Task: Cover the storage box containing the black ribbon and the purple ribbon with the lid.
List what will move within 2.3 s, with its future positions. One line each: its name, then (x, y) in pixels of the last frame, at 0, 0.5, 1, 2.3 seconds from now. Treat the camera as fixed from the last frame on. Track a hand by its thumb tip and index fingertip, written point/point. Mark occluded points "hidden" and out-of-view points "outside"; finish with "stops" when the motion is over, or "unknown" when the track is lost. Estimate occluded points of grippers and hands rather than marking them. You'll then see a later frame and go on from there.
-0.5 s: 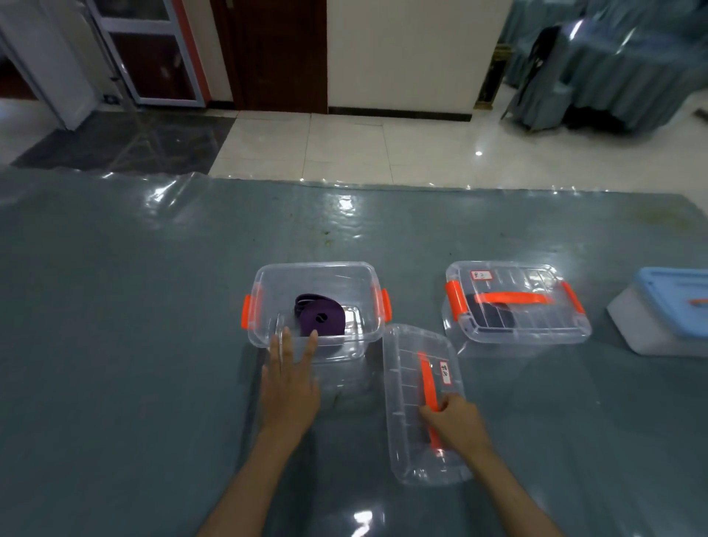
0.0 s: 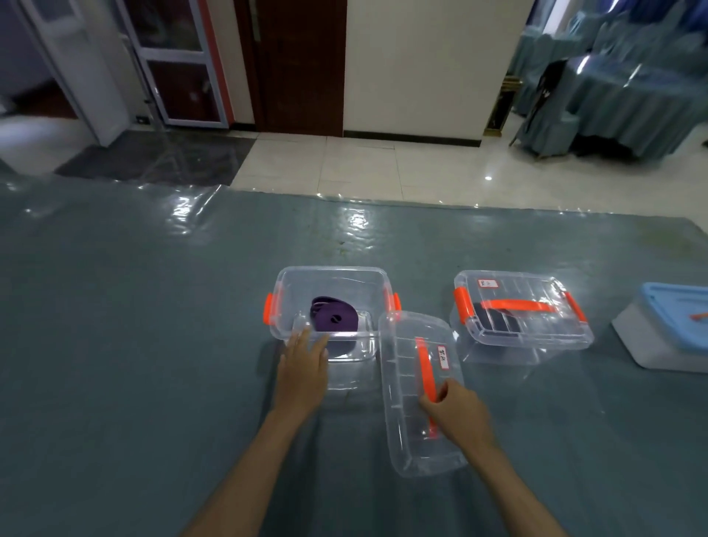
clear plastic lid with orange handle: (424, 391) (365, 336) (335, 299) (338, 295)
left hand: (321, 351)/(325, 334) (307, 312)/(305, 299) (277, 304)/(275, 291) (284, 296)/(281, 281)
right hand: (423, 400)/(438, 407) (372, 346)/(385, 333) (377, 313)/(361, 290) (390, 302)/(385, 298)

